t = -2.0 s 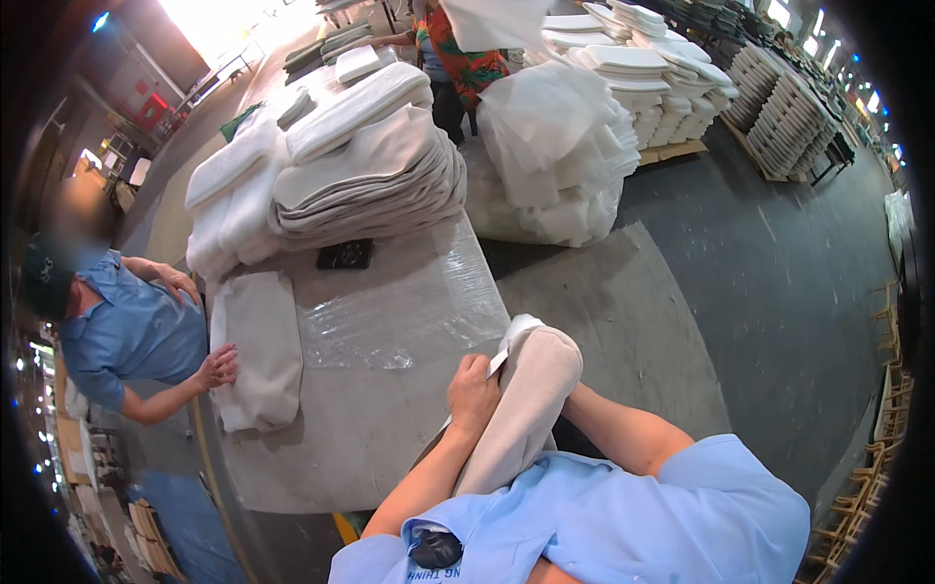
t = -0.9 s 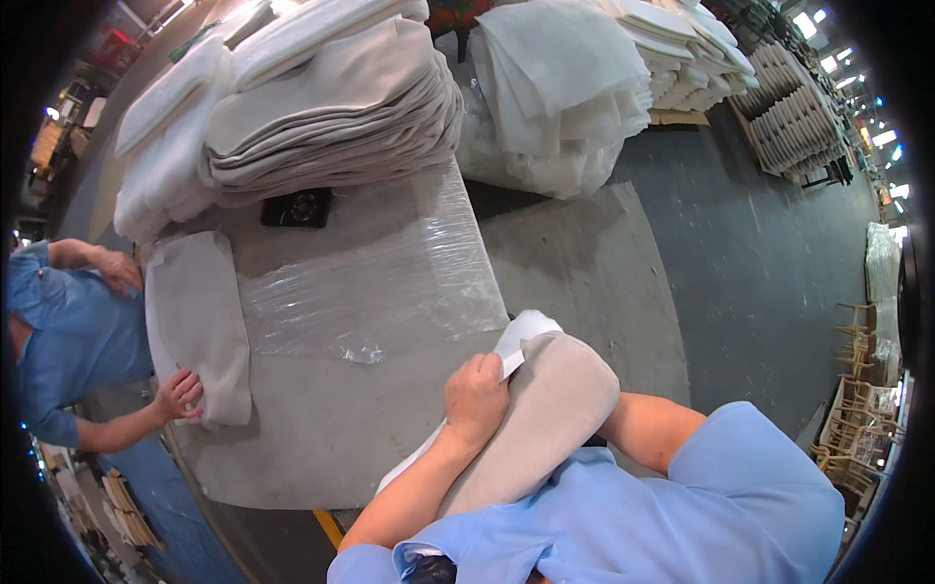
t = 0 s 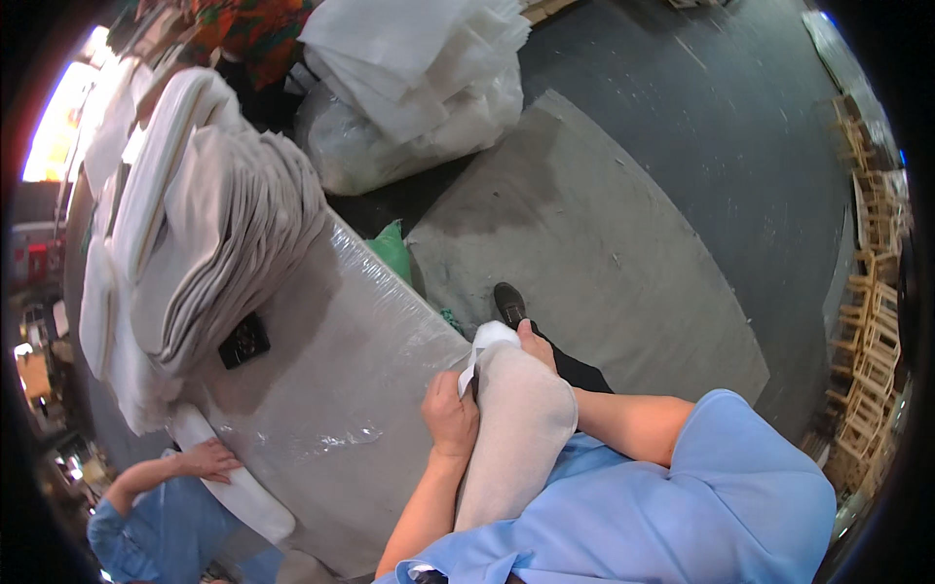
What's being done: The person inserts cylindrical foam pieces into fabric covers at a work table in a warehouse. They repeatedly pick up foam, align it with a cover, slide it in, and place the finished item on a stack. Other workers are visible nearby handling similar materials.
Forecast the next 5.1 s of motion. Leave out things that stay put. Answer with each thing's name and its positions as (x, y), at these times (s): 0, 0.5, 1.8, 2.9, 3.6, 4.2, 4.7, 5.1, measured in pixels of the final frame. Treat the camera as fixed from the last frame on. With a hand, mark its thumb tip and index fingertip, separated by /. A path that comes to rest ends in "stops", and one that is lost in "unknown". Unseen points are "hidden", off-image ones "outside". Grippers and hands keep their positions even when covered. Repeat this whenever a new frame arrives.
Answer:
beige fabric cushion cover with foam insert: (514, 426) (524, 428) (533, 433) (536, 434) (516, 436) (510, 448) (512, 424) (515, 418)
left hand: (467, 380)/(465, 382) (477, 373)/(474, 379) (493, 380)/(493, 373) (509, 340)/(496, 343) (496, 350)/(492, 340) (520, 379)/(519, 357) (516, 358)/(519, 344) (502, 353)/(511, 342)
right hand: (499, 360)/(482, 357) (497, 371)/(492, 357) (509, 349)/(513, 348) (512, 338)/(517, 344) (500, 352)/(499, 360) (530, 293)/(497, 302) (496, 297)/(486, 316) (500, 301)/(498, 308)

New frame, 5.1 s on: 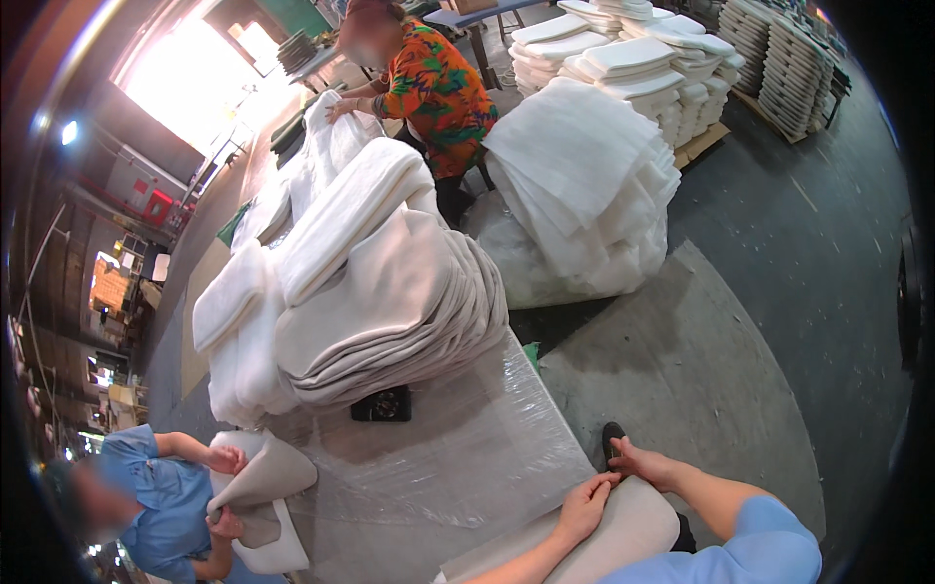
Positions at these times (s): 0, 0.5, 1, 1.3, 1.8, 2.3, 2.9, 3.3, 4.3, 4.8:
beige fabric cushion cover with foam insert: (599, 540) (604, 538) (604, 534) (605, 533) (605, 534) (605, 533) (605, 532) (597, 535) (548, 543) (397, 548)
left hand: (608, 482)/(618, 475) (608, 475)/(620, 469) (609, 472)/(622, 469) (609, 471)/(623, 467) (610, 472)/(623, 468) (610, 473)/(624, 468) (611, 471)/(624, 468) (608, 468)/(622, 465) outside/(528, 579) outside
right hand: (620, 437)/(612, 443) (611, 453)/(610, 460) (608, 452)/(606, 472) (607, 450)/(603, 481) (606, 451)/(603, 482) (605, 450)/(600, 482) (603, 448)/(597, 475) (613, 436)/(614, 432) (638, 491)/(629, 473) (569, 563)/(562, 508)

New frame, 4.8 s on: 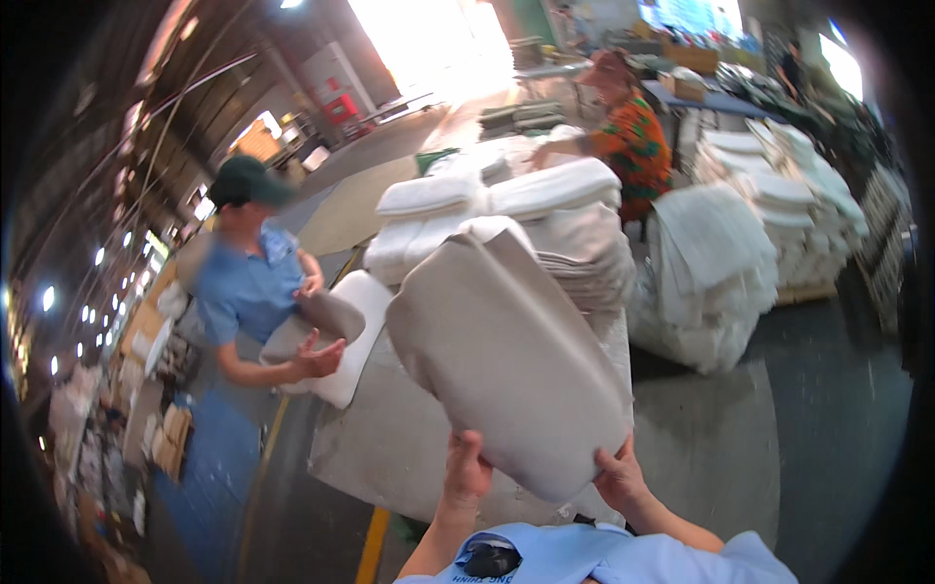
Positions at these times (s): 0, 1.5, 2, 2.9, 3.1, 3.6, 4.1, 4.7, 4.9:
beige fabric cushion cover with foam insert: (508, 365) (574, 465) (589, 463) (602, 482) (607, 486) (621, 490) (629, 507) (616, 506) (618, 514)
left hand: (479, 425)/(486, 403) (639, 399)/(637, 404) (665, 432)/(650, 431) (668, 463)/(661, 461) (670, 462)/(661, 462) (672, 455)/(662, 458) (672, 470)/(660, 473) (661, 464)/(647, 467) (661, 461)/(648, 467)
right hand: (601, 453)/(610, 423) (629, 456)/(617, 454) (640, 454)/(626, 457) (656, 468)/(644, 462) (660, 467)/(649, 459) (657, 465)/(649, 461) (657, 473)/(649, 473) (666, 463)/(652, 467) (663, 466)/(649, 471)

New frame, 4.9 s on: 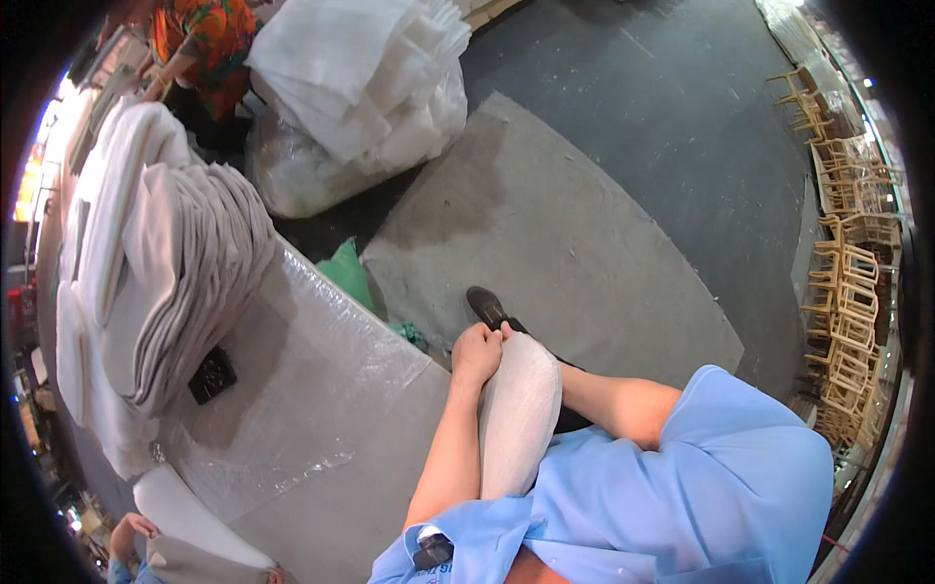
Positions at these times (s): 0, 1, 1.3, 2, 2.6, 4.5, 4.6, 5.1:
beige fabric cushion cover with foam insert: (517, 416) (522, 427) (513, 414) (483, 446) (466, 448) (468, 438) (465, 442) (460, 433)
left hand: (497, 329)/(490, 344) (495, 346)/(487, 362) (453, 321)/(454, 325) (430, 442)/(434, 440) (394, 478)/(392, 483) (430, 490)/(443, 486) (426, 492)/(439, 487) (443, 489)/(451, 489)
right hand: (503, 325)/(495, 346) (539, 296)/(516, 309) (524, 294)/(497, 318) (453, 310)/(446, 351) (386, 328)/(392, 349) (394, 407)/(407, 387) (391, 408)/(403, 389) (411, 400)/(414, 379)

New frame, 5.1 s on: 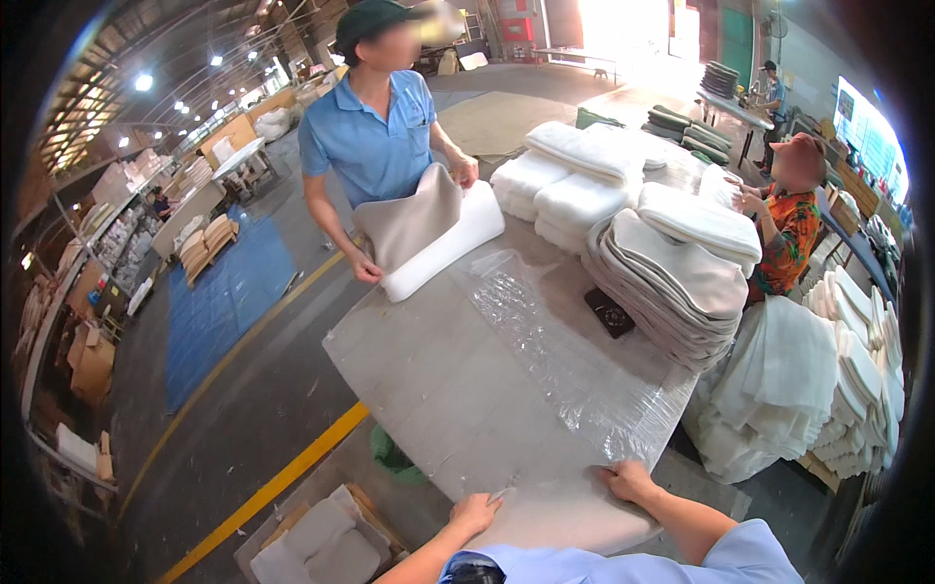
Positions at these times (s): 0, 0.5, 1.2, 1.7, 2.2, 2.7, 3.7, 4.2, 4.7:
beige fabric cushion cover with foam insert: (562, 512) (557, 520) (555, 530) (542, 520) (636, 421) (546, 497) (554, 521) (547, 516) (556, 516)
left hand: (506, 498)/(490, 503) (499, 493)/(487, 501) (437, 528)/(461, 528) (445, 524)/(457, 534) (523, 525)/(506, 486) (446, 449)/(491, 464) (519, 496)/(512, 492) (529, 490)/(514, 490) (528, 478)/(515, 481)
right hand: (598, 475)/(606, 476) (596, 473)/(604, 477) (638, 486)/(619, 498) (661, 484)/(650, 484) (694, 471)/(695, 435) (616, 543)/(614, 500) (570, 500)/(561, 475) (574, 477)/(563, 471) (565, 465)/(563, 464)

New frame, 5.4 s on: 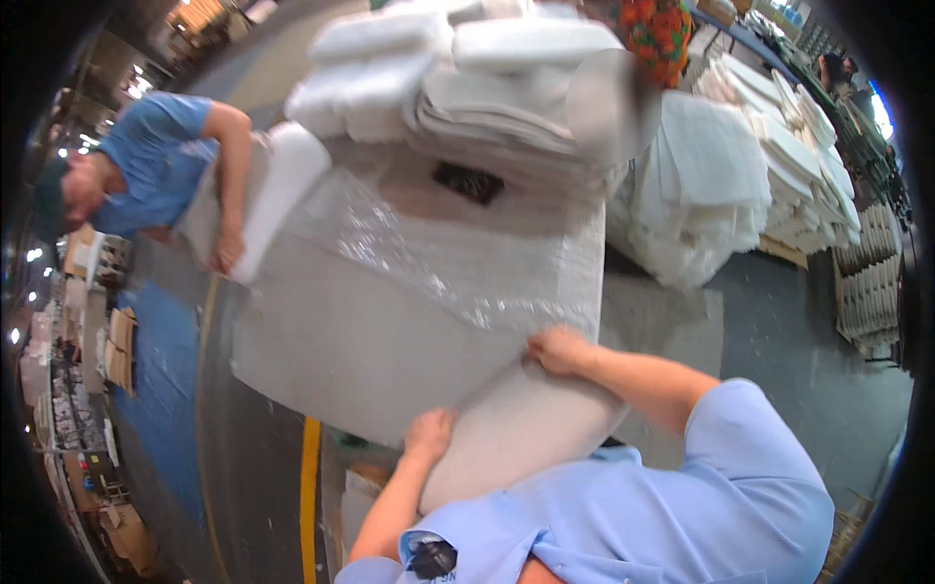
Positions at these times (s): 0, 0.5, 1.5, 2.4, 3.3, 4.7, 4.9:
left hand: (455, 412)/(445, 421) (448, 403)/(438, 412) (444, 464)/(410, 466) (433, 448)/(429, 471) (502, 461)/(501, 433) (505, 447)/(502, 418) (505, 444)/(502, 416)
right hand: (533, 355)/(532, 352) (526, 345)/(525, 341) (569, 382)/(610, 361) (573, 363)/(599, 374) (541, 437)/(539, 402) (527, 425)/(527, 397) (526, 422)/(527, 397)

